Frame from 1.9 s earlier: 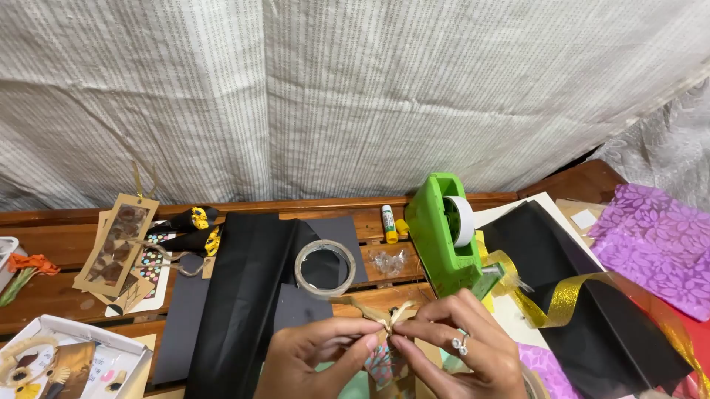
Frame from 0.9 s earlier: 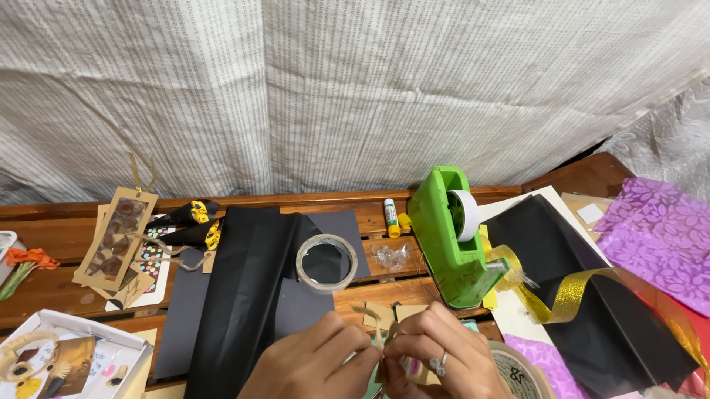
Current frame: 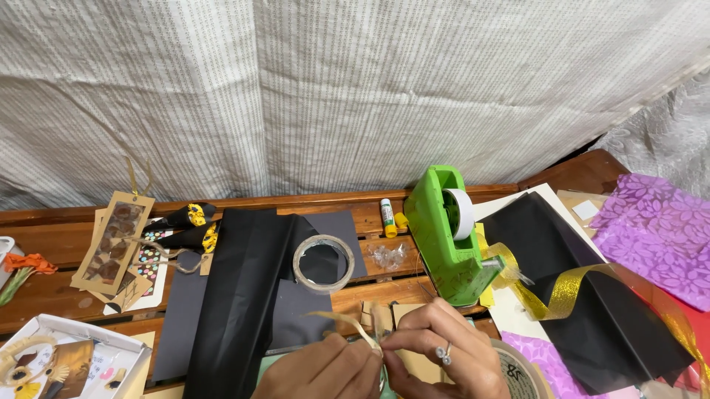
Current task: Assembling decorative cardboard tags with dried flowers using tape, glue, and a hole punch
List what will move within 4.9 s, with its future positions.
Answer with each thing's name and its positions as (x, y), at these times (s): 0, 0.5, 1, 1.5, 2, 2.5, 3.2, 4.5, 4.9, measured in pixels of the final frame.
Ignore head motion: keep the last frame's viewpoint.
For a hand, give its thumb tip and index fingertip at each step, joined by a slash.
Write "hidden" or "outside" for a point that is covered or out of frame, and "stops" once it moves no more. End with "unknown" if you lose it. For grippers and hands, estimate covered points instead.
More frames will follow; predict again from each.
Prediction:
kraft bookmark with purple flowers: hidden hidden hidden hidden hidden hidden (376, 374) (364, 379) (353, 374)
small picture tag with floral and orange sides: hidden hidden hidden hidden (372, 372) (376, 363) (379, 352) (384, 335) (371, 332)
beige raffia ribbon: (366, 335) (371, 334) (369, 332) (366, 334) (369, 336) (382, 333) (378, 321) (391, 306) (375, 310)
left hand: (375, 354)/(367, 365) (358, 345)/(361, 374) (386, 366)/(372, 366) (353, 352)/(355, 366) (361, 346)/(362, 353) (375, 348)/(371, 334) (366, 332)/(362, 332) (364, 327)/(374, 323) (363, 317)/(361, 324)
right hand: (378, 343)/(383, 341) (380, 359)/(385, 357) (388, 347)/(393, 362) (386, 358)/(394, 367) (370, 346)/(371, 335) (386, 328)/(391, 334) (382, 323)/(390, 324) (404, 295)/(392, 292) (378, 311)/(384, 319)

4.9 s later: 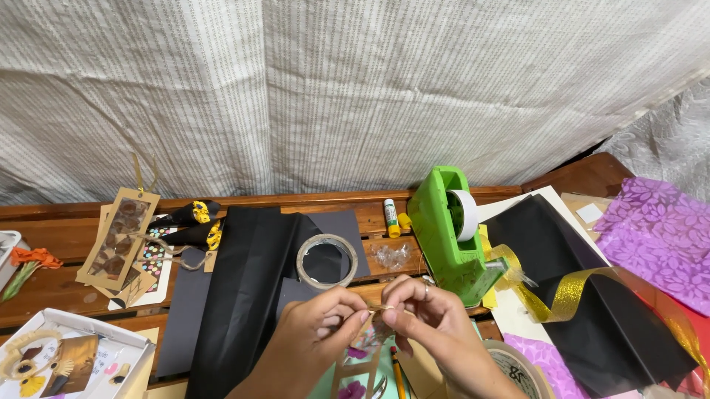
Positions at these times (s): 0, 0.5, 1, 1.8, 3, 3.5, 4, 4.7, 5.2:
kraft bookmark with purple flowers: (357, 371) (343, 369) (367, 371) (345, 367) (364, 294) (347, 297) (348, 316) (310, 369) (292, 364)
small picture tag with floral and orange sides: (375, 330) (363, 327) (365, 335) (367, 323) (347, 299) (350, 298) (360, 285) (458, 269) (436, 320)
beige raffia ribbon: (379, 308) (375, 299) (372, 300) (378, 286) (327, 272) (333, 277) (331, 309) (309, 327) (282, 350)
left hand: (367, 315)/(365, 322) (351, 294)/(347, 316) (355, 301)/(354, 311) (344, 290)/(351, 301) (330, 290)/(317, 297) (333, 293)/(319, 284) (339, 287)/(345, 273) (306, 331)/(336, 321) (266, 333)/(310, 337)
right hand: (383, 310)/(388, 318) (388, 305)/(398, 311) (385, 288)/(383, 302) (407, 284)/(398, 293) (387, 304)/(379, 289) (350, 317)/(361, 287) (366, 304)/(375, 292) (467, 285)/(473, 289) (450, 317)/(446, 310)

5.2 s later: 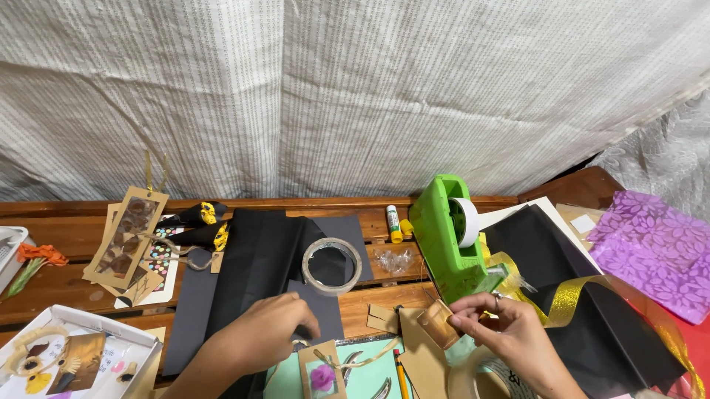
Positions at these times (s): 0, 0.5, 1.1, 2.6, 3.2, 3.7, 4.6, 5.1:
small picture tag with floral and orange sides: (440, 324) (444, 321) (442, 328) (401, 305) (395, 301) (391, 300) (383, 300) (386, 315)
small plain kraft tag: (383, 319) hidden hidden (379, 298) (376, 302) hidden hidden hidden
left hand: (273, 334)/(315, 339) (398, 357)/(374, 345) (368, 340)/(378, 353) (371, 301)/(382, 288) (374, 303)/(385, 290) (372, 298)/(375, 269) (370, 299)/(377, 282) (377, 318)/(389, 297)
right hand: (454, 320)/(450, 313) (458, 314)/(453, 309) (455, 322)/(450, 316) (415, 292)/(407, 286) (409, 291)/(404, 286) (405, 295)/(400, 286) (396, 298)/(395, 282) (380, 320)/(384, 313)

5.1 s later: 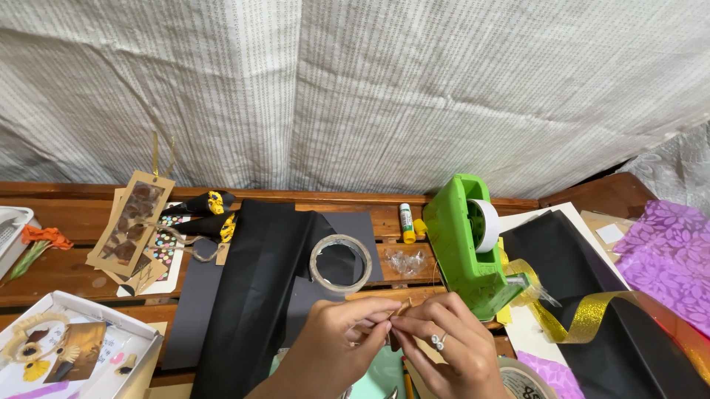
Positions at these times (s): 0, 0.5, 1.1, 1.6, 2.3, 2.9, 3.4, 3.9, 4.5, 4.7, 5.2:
kraft bookmark with purple flowers: (330, 372) (330, 372) (330, 372) (330, 372) (372, 388) hidden hidden (359, 352) (363, 344) (359, 340) (355, 337)
small picture tag with floral and orange sides: (397, 325) (387, 343) (344, 371) (347, 369) hidden hidden (407, 312) (349, 300) (348, 286) (346, 289) (342, 291)
beige raffia ribbon: hidden (386, 327) (392, 328) (399, 321) (443, 342) (413, 337) (449, 270) (320, 222) (314, 217) stops
left hand: (387, 326)/(400, 304) (370, 330)/(390, 330) (335, 361)/(342, 360) (284, 335)/(298, 333) (375, 362)/(354, 363) (411, 350)/(406, 343) (408, 335)/(421, 345) (343, 255)/(366, 260) (337, 252)/(362, 251) (334, 252)/(360, 252) (332, 249)/(358, 247)
right hand: (390, 331)/(395, 323) (392, 330)/(398, 334) (428, 310)/(425, 314) (431, 305)/(428, 311) (490, 329)/(486, 333) (395, 382)/(382, 336) (423, 274)/(402, 275) (396, 283)/(382, 244) (359, 302)/(353, 293) (357, 308)/(351, 288) (374, 304)/(372, 295)

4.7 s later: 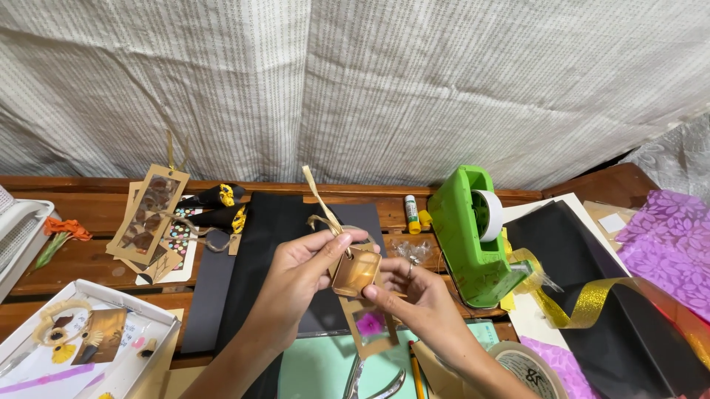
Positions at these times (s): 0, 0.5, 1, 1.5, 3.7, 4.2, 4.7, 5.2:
kraft bookmark with purple flowers: (369, 319) (366, 316) (364, 314) (344, 328) hidden hidden (361, 353) (355, 353)
small picture tag with floral and orange sides: (356, 273) (353, 274) (381, 256) (412, 216) hidden hidden hidden hidden
small plain kraft tag: hidden hidden (368, 251) (400, 213) hidden hidden hidden hidden
beige raffia ribbon: (323, 205) (319, 207) (372, 206) (395, 220) hidden hidden hidden (362, 247)
kraft bookmark with brown dried petals: (148, 214) (148, 214) (148, 214) (148, 214) (96, 173) (126, 242) stops
small kraft tag with jute twine: (232, 245) (232, 245) (232, 245) (232, 245) (232, 245) (232, 245) (219, 242) (217, 243)
left hand: (345, 237)/(369, 238) (343, 234)/(367, 233) (369, 263)/(389, 260) (375, 278)/(386, 278) unknown
right hand: (367, 291)/(360, 273) (383, 287)/(380, 279) (390, 260)/(392, 279) (420, 221)/(425, 235) (158, 201)/(122, 192) (237, 208)/(220, 213) (236, 232)/(239, 237) (215, 226)/(213, 230)

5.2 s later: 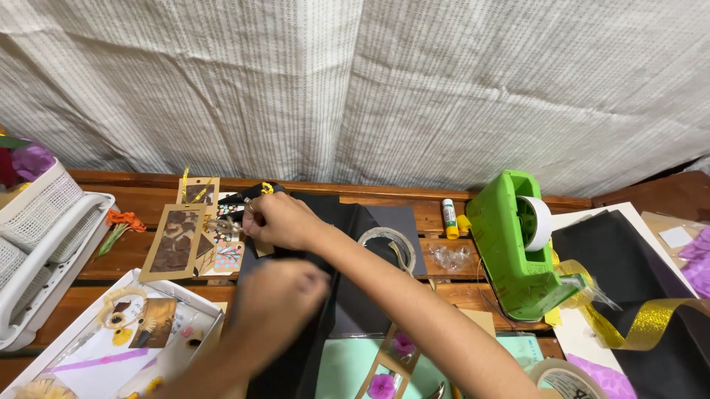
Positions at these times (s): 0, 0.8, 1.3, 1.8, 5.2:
small kraft tag with jute twine: (261, 246) (260, 244) (388, 299) (405, 321) (236, 237)
left hand: (319, 281)/(311, 294) (265, 241)/(269, 237) (393, 289)/(393, 298) (412, 312)/(409, 308) (238, 223)/(235, 220)
right hand: (257, 229)/(255, 232) (253, 222)/(257, 223) (403, 275)/(398, 274) (438, 314)/(433, 316) unknown

